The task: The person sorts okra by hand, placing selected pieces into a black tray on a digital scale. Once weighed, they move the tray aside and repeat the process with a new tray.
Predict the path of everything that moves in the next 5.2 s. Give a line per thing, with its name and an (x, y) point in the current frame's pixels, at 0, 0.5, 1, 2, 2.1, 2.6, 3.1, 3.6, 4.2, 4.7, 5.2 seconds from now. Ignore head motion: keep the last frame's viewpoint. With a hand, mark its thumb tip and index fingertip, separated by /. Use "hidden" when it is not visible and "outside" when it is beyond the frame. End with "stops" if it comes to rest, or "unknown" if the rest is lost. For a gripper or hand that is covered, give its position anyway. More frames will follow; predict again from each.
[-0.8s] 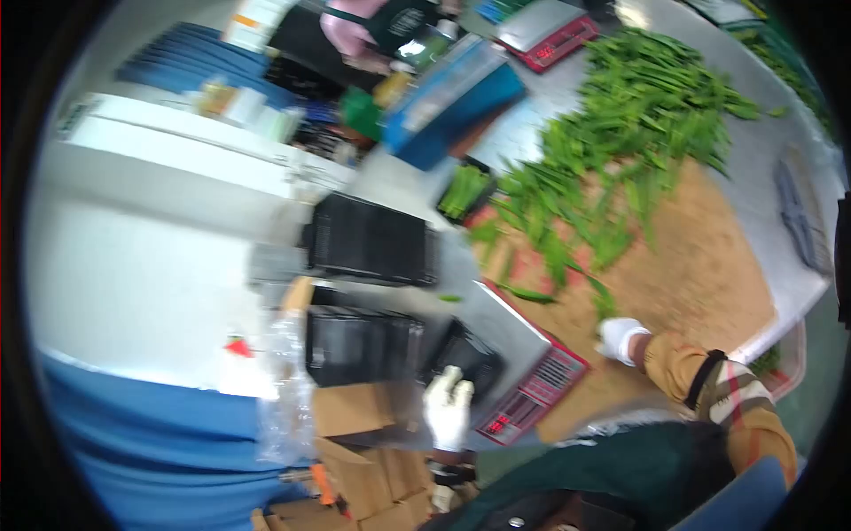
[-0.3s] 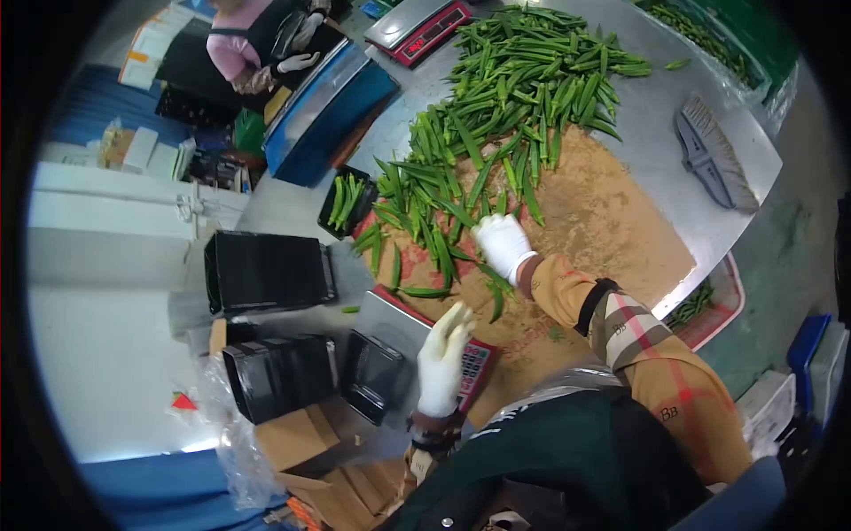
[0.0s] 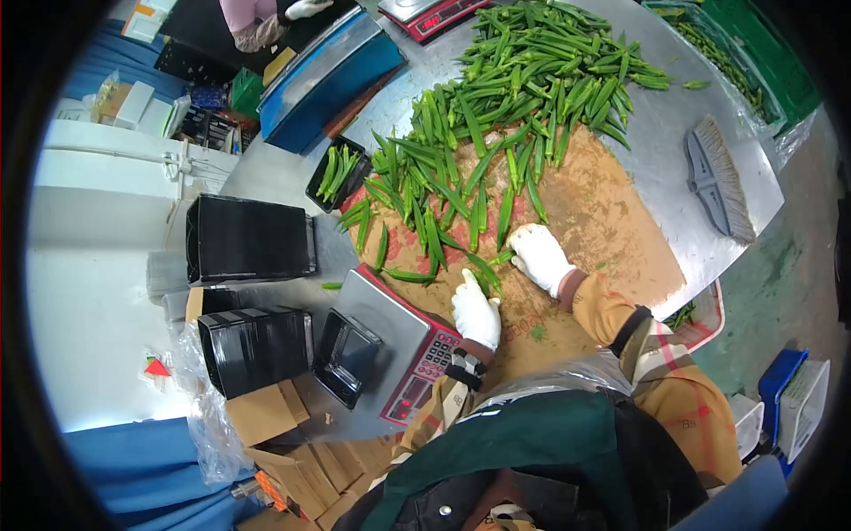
bunch of green okra: (503, 258) (500, 224) (501, 203) (551, 186) (528, 167) (529, 156) (532, 205) (505, 272) (484, 305) (291, 366) (349, 354)
left hand: (495, 300)/(465, 272) (469, 273)/(462, 271) (483, 263)/(481, 264) (451, 223)/(443, 222) (469, 219)/(458, 216) (483, 212)/(467, 206) (494, 228)/(497, 217) (433, 263)/(490, 249) (467, 321)/(490, 291) (284, 387)/(282, 347) (302, 387)/(290, 379)
right hand: (516, 253)/(512, 246) (499, 231)/(504, 216) (495, 220)/(503, 217) (537, 194)/(542, 192) (518, 176)/(529, 173) (517, 166)/(532, 161) (521, 206)/(523, 205) (530, 264)/(509, 252) (505, 336)/(495, 300) (496, 300)/(485, 291) (427, 285)/(418, 266)

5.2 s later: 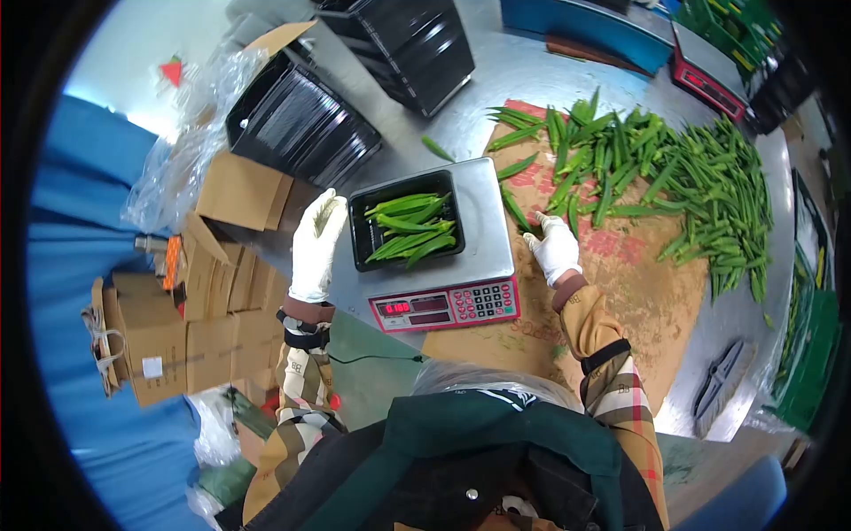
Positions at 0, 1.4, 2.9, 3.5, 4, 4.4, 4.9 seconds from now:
black plastic tray: (406, 219) (406, 219) (417, 217) (474, 219) (473, 221) (471, 221) (500, 167)
bunch of green okra: (410, 227) (410, 227) (410, 227) (410, 227) (410, 227) (410, 227) (501, 173)
green okra pod: (573, 215) (573, 215) (573, 215) (579, 203) (513, 182) (458, 216) (490, 161)
left hand: (344, 214)/(334, 193) (378, 231)/(377, 246) (376, 238)/(375, 222) (424, 230)/(420, 211) (425, 231)/(418, 214) (368, 213)/(368, 200) (448, 168)/(449, 178)
right hand: (530, 238)/(539, 216) (538, 219)/(537, 204) (580, 330)/(588, 314) (579, 221)/(590, 217) (538, 203)/(538, 191) (569, 261)/(567, 254) (566, 289)/(566, 284)

